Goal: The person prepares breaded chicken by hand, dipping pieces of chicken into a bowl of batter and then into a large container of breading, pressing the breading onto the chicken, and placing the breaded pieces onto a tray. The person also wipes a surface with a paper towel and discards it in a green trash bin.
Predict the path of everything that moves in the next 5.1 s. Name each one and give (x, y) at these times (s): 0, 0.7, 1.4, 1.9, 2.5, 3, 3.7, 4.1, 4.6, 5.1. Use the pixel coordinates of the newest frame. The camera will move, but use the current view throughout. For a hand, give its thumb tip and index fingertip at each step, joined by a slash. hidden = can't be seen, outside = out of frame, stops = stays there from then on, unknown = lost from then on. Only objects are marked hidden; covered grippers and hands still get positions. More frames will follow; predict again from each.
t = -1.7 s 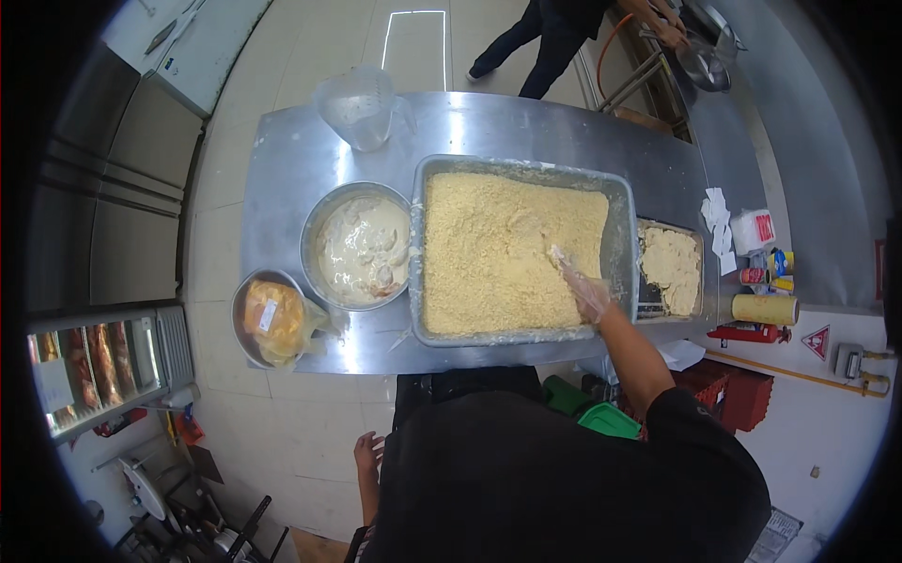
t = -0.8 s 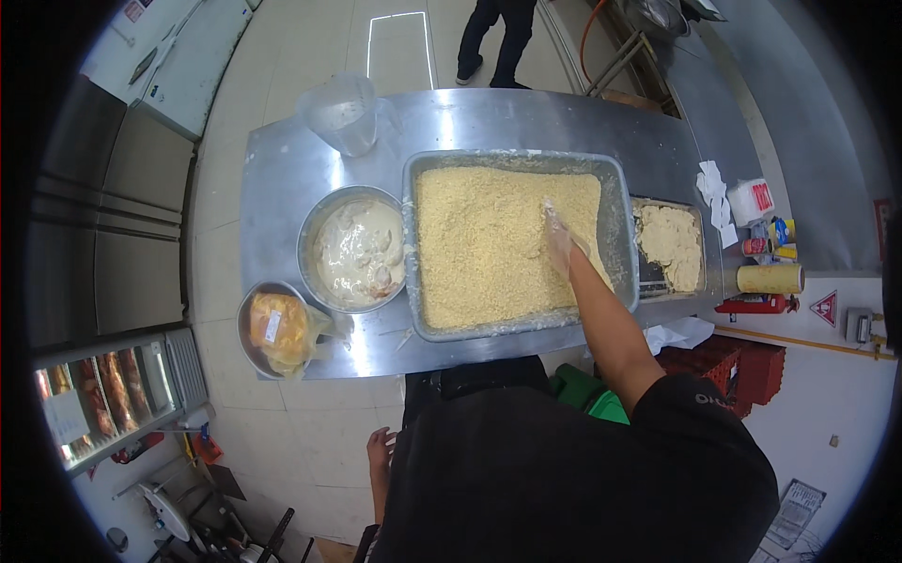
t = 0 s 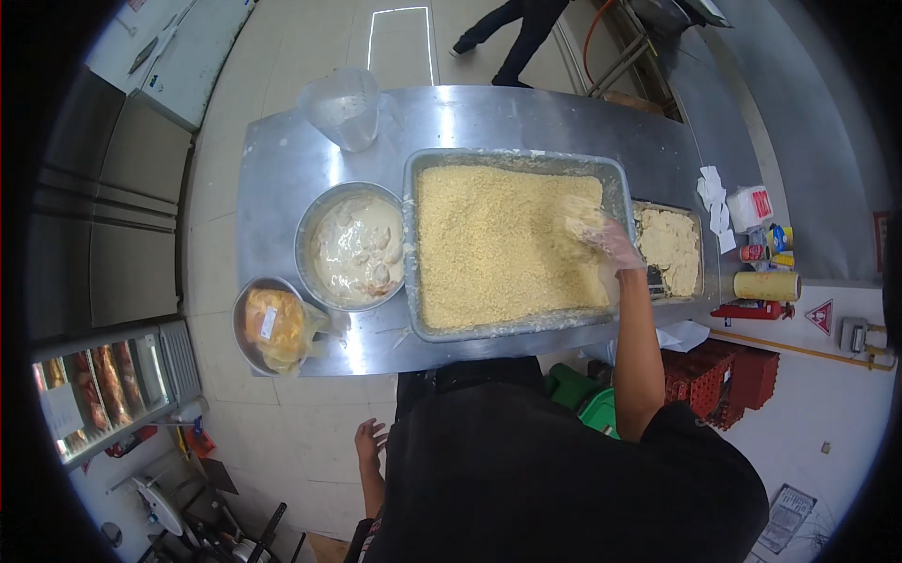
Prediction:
breaded chicken piece: (579, 218) (516, 211) (529, 223) (539, 232) (568, 209) (594, 210) (682, 232) (652, 254) (643, 259) (639, 248)
left hand: (375, 423)/(378, 419) (378, 428)/(382, 425) (376, 417)/(381, 413) (376, 413)/(381, 410) (373, 419)/(379, 417) (391, 414)/(396, 412) (409, 415)/(411, 407) (435, 414)/(436, 404) (458, 424)/(453, 421) (449, 419)/(445, 408)
right hand: (591, 220)/(574, 215) (554, 281)/(549, 248) (562, 226)/(569, 228) (527, 239)/(543, 214) (582, 217)/(586, 215) (612, 207)/(609, 205) (687, 237)/(686, 223) (668, 261)/(665, 252) (669, 262)/(671, 253) (638, 241)/(657, 240)

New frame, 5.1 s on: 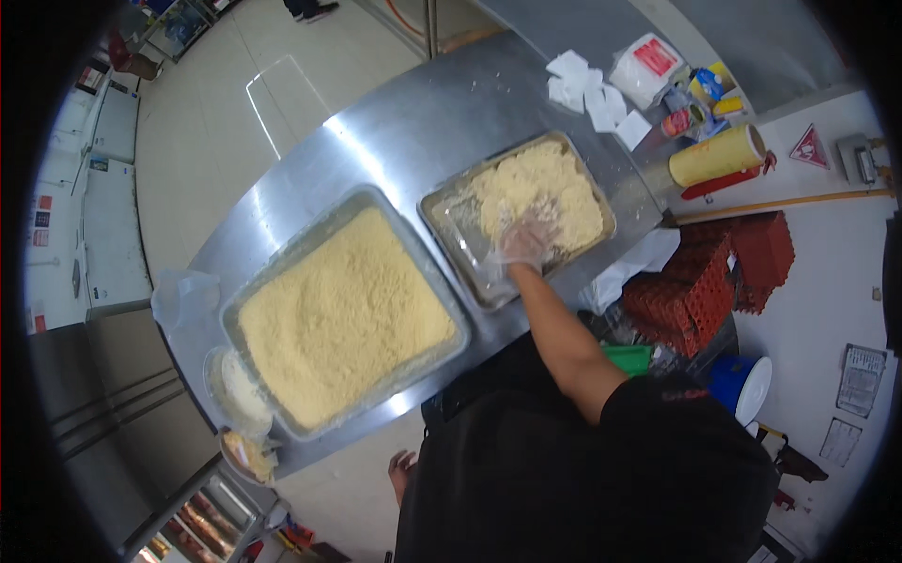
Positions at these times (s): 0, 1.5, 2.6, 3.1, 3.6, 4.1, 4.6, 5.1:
left hand: (413, 459)/(406, 450) (343, 472)/(356, 474) (404, 482)/(417, 476) (392, 485)/(404, 479) (393, 489)/(401, 483) (349, 442)/(348, 441) (346, 391)/(347, 392) (295, 480)/(300, 477)
right hand: (507, 211)/(535, 193) (325, 342)/(312, 315) (338, 346)/(324, 329) (389, 320)/(376, 302) (310, 337)/(316, 307) (341, 328)/(337, 292) (320, 297)/(331, 267) (321, 334)/(315, 311)

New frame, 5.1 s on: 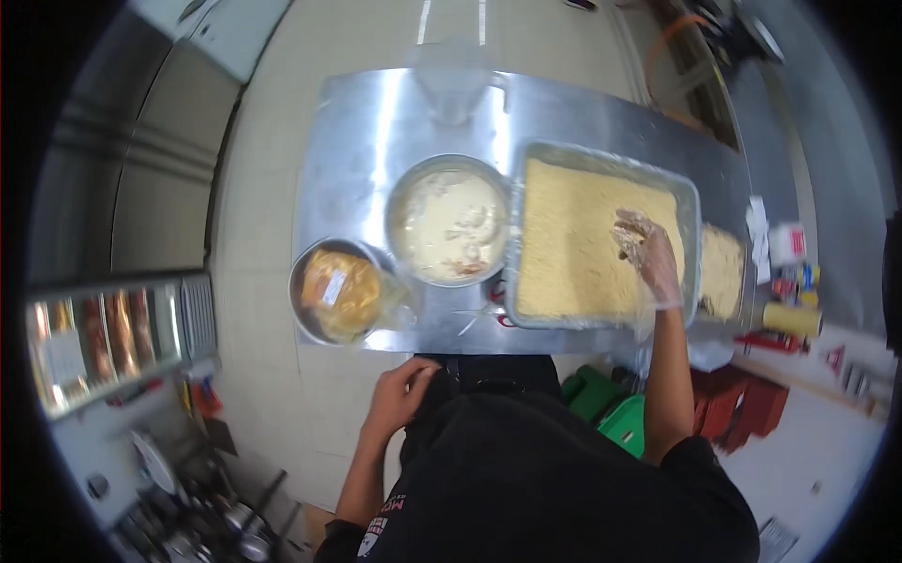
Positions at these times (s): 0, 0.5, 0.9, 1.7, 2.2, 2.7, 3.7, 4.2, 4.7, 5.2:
battered chicken piece: hidden hidden hidden hidden (458, 197) (502, 220) (441, 190) (458, 210) (454, 213) (462, 183)
left hand: (432, 374)/(433, 372) (410, 430)/(416, 432) (393, 413)/(392, 405) (379, 399)/(380, 393) (388, 416)/(394, 413) (396, 414)/(405, 413) (400, 420)/(408, 419) (380, 415)/(388, 412) (395, 438)/(402, 433) unknown
right hand: (623, 239)/(622, 218) (448, 216)/(450, 218) (405, 219)/(408, 219) (412, 228)/(411, 227) (474, 201)/(477, 195) (505, 230)/(509, 219) (455, 204)/(445, 192) (462, 198)/(466, 198) (467, 206)/(467, 201) (472, 184)/(474, 174)

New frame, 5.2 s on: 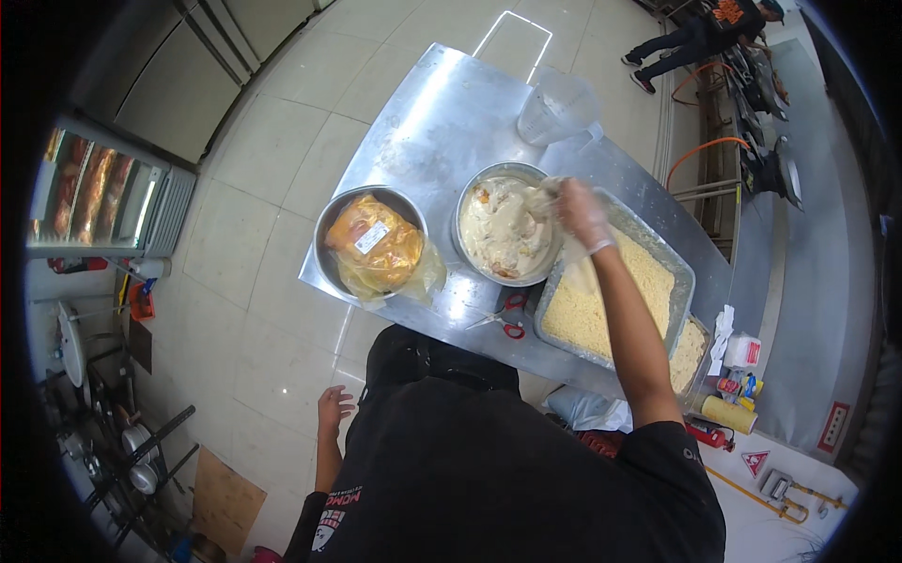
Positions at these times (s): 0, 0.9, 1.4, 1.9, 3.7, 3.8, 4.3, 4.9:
battered chicken piece: (543, 198) (513, 219) (531, 197) (511, 235) (510, 212) (522, 205) (499, 246) (520, 223)
right hand: (552, 204)/(555, 197) (526, 211)/(526, 214) (544, 203)/(545, 191) (522, 231)/(522, 231) (526, 209)/(525, 209) (546, 203)/(547, 203) (511, 240)/(510, 242) (540, 214)/(537, 217)

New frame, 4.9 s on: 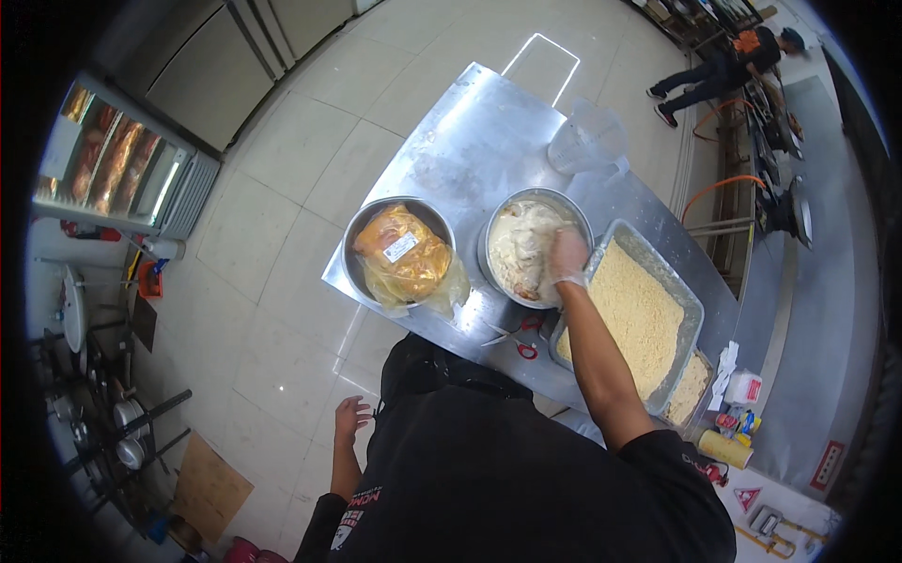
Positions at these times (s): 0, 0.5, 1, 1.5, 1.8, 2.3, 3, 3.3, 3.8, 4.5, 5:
battered chicken piece: (543, 246) (544, 233) (550, 254) (556, 235) (562, 232) (558, 225) (642, 307) (618, 310) (618, 310) (618, 310) hidden
left hand: (358, 401)/(364, 398) (356, 388)/(362, 386) (357, 397)/(363, 395) (355, 377)/(362, 375) (354, 380)/(360, 379) (357, 364)/(363, 364) (394, 386)/(396, 387) (511, 381)/(512, 381) (653, 395)/(647, 392) (598, 396)/(595, 387) (604, 393)/(599, 385)
right hand: (562, 240)/(560, 242) (557, 246)/(557, 245) (556, 259)/(558, 253) (574, 239)/(581, 235) (580, 240)/(588, 233) (589, 235)/(599, 226) (661, 312)/(666, 307) (632, 371)/(637, 358) (671, 350)/(667, 330) (641, 336)/(630, 334) (653, 312)/(642, 313)

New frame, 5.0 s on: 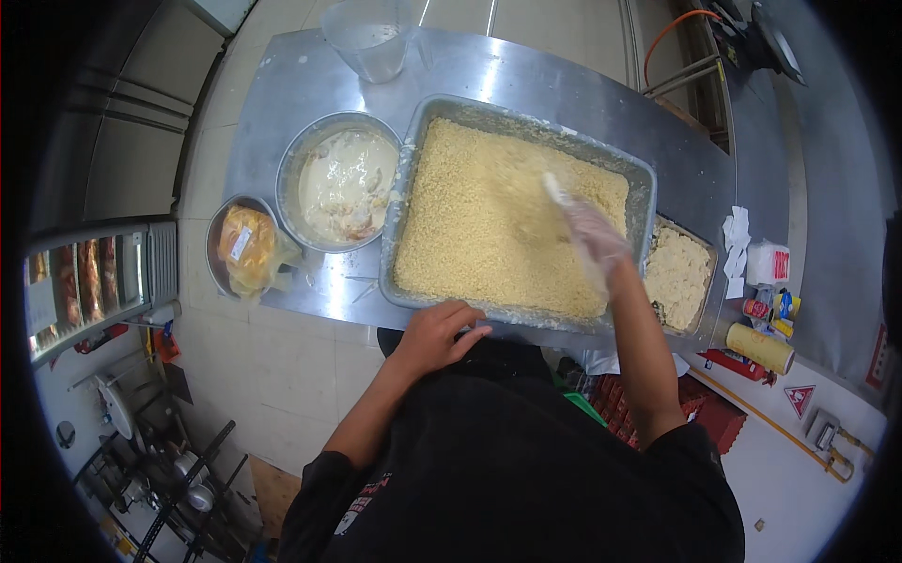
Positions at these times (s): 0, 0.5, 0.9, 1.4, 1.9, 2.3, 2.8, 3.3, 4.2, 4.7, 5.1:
battered chicken piece: hidden hidden hidden (507, 210) (538, 204) (588, 217) (508, 193) (508, 193) hidden hidden hidden
left hand: (489, 332)/(481, 323) (501, 315)/(489, 301) (504, 315)/(488, 298) (503, 319)/(485, 302) (501, 318)/(484, 303) (503, 321)/(487, 303) stops
right hand: (558, 197)/(561, 202) (473, 197)/(506, 167) (559, 240)/(566, 214) (539, 193)/(509, 187) (574, 195)/(539, 193) (621, 241)/(624, 214) (574, 193)/(592, 178) (561, 248)/(539, 245) (492, 225)/(495, 177) (546, 193)/(550, 189) (560, 203)/(531, 203)

